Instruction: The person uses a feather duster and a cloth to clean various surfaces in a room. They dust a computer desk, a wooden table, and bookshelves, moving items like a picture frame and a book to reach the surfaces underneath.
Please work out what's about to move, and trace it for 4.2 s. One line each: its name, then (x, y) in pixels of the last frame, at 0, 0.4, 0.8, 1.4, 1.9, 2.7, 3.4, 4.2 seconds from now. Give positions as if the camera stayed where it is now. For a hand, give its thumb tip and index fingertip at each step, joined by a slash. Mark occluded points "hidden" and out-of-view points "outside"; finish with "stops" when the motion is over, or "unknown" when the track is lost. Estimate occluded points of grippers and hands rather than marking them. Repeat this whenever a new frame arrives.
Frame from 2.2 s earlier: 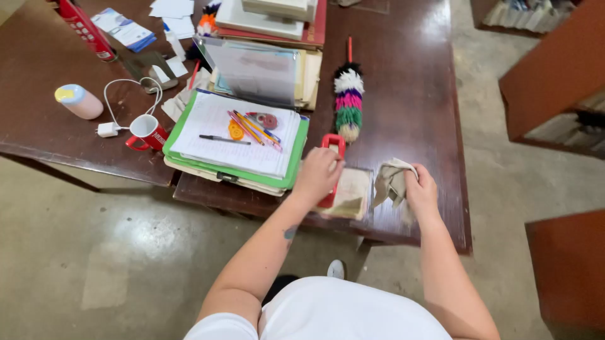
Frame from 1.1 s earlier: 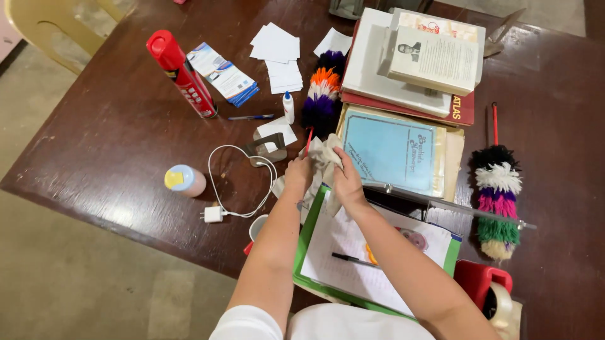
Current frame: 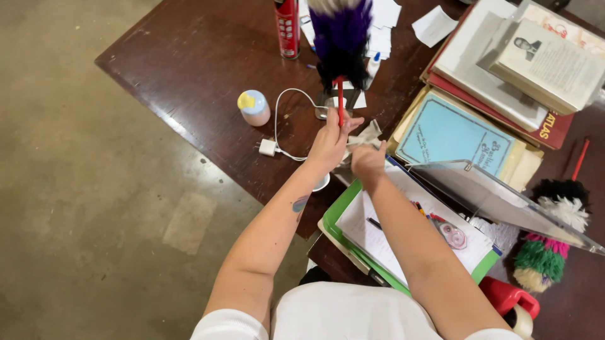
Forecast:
orange, white, purple and black feather duster: (340, 33) (277, 104) (135, 225) outside outside outside outside outside
crumpled beige wipe: (364, 142) (369, 132) (365, 129) (141, 164) outside outside outside hidden
left hand: (346, 120)/(347, 120) (299, 216)/(301, 208) (224, 310)/(225, 300) (101, 268)/(97, 260) outside outside outside outside
right hand: (354, 152)/(358, 152) (365, 153)/(369, 130) (357, 155)/(362, 153) (166, 172)/(161, 165) outside outside outside outside

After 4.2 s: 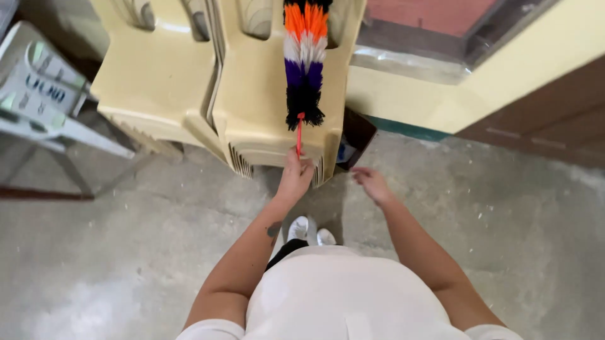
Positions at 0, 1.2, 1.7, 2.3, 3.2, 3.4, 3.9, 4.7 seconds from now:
orange, white, purple and black feather duster: (305, 52) outside outside outside outside outside outside outside
left hand: (311, 166)/(302, 150) (19, 316)/outside outside outside outside outside outside outside
right hand: (356, 173)/(351, 169) (84, 233)/(82, 232) (23, 146)/(9, 140) (14, 134)/outside outside outside outside outside

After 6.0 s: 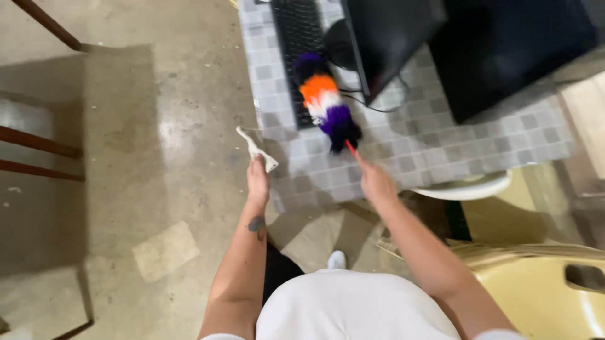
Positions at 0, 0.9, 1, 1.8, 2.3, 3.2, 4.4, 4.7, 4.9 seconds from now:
orange, white, purple and black feather duster: (325, 104) outside outside outside outside outside outside outside outside
small white cleaning cloth: (257, 150) (156, 65) (163, 43) outside outside outside outside outside outside
left hand: (256, 155)/(261, 153) (150, 66)/(161, 73) (153, 39)/(167, 48) outside outside outside outside outside outside
right hand: (366, 172)/(357, 160) (283, 65)/(281, 63) (278, 46)/(274, 32) outside outside outside outside outside outside

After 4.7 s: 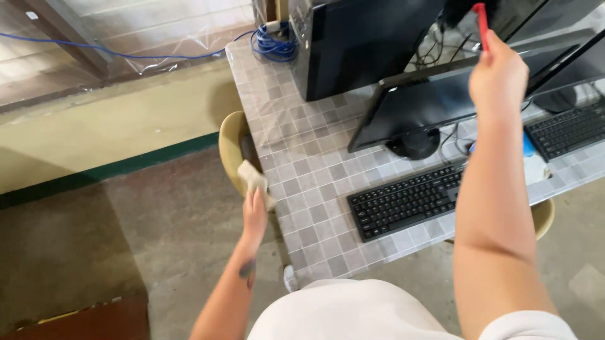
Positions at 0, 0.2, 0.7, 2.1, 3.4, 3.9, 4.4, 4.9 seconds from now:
orange, white, purple and black feather duster: (468, 9) (389, 2) outside (479, 75) (409, 167) (397, 228) (550, 160) outside
small white cleaning cloth: (253, 179) (288, 72) (318, 44) (316, 171) (316, 230) (330, 223) (331, 220) (389, 204)
left hand: (259, 193)/(264, 187) (296, 103)/(291, 87) (318, 40)/(308, 26) (314, 179)/(307, 158) (327, 256)/(314, 234) (346, 239)/(329, 228) (348, 238)/(329, 228) (399, 216)/(386, 212)
right hand: (489, 58)/(490, 35) (439, 56)/(425, 36) (398, 61)/(373, 50) (488, 191)/(479, 179) (428, 251)/(424, 240) (479, 268)/(471, 263) (547, 229)/(539, 224) outside

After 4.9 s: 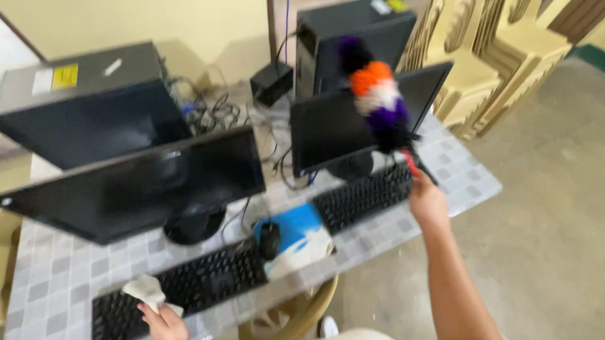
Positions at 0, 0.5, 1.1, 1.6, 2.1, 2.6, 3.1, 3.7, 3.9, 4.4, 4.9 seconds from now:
orange, white, purple and black feather duster: (378, 97) (337, 163) (166, 216) outside hidden hidden hidden hidden hidden hidden hidden
small white cleaning cloth: (149, 293) (218, 246) outside outside outside hidden hidden outside outside hidden hidden
left hand: (162, 306)/(143, 304) (225, 260)/(212, 252) outside outside unknown
right hand: (417, 185)/(418, 174) (284, 204)/(279, 201) (202, 323)/(193, 320) outside outside outside outside outside outside unknown

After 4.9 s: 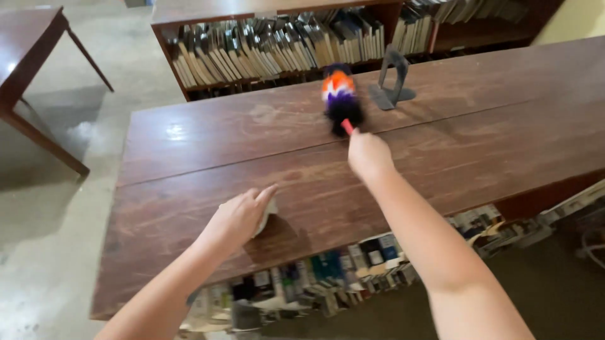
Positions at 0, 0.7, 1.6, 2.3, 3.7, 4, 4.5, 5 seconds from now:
orange, white, purple and black feather duster: (340, 97) (488, 143) (385, 91) (500, 136) (573, 76) (579, 54) outside outside
small white cleaning cloth: (267, 215) (406, 143) (341, 147) (445, 214) (582, 163) (564, 152) outside outside
dark metal bookend: (392, 83) (398, 89) (322, 102) (425, 164) (550, 120) (539, 107) (591, 88) outside
left hand: (257, 212)/(275, 184) (410, 111)/(388, 105) (337, 106)/(328, 108) (439, 174)/(429, 175) (576, 133)/(569, 124) (567, 125)/(549, 112) outside outside
right hand: (357, 140)/(359, 134) (570, 226)/(555, 204) (427, 127)/(422, 125) (604, 206)/(572, 185) outside/(599, 100) outside/(596, 82) outside outside

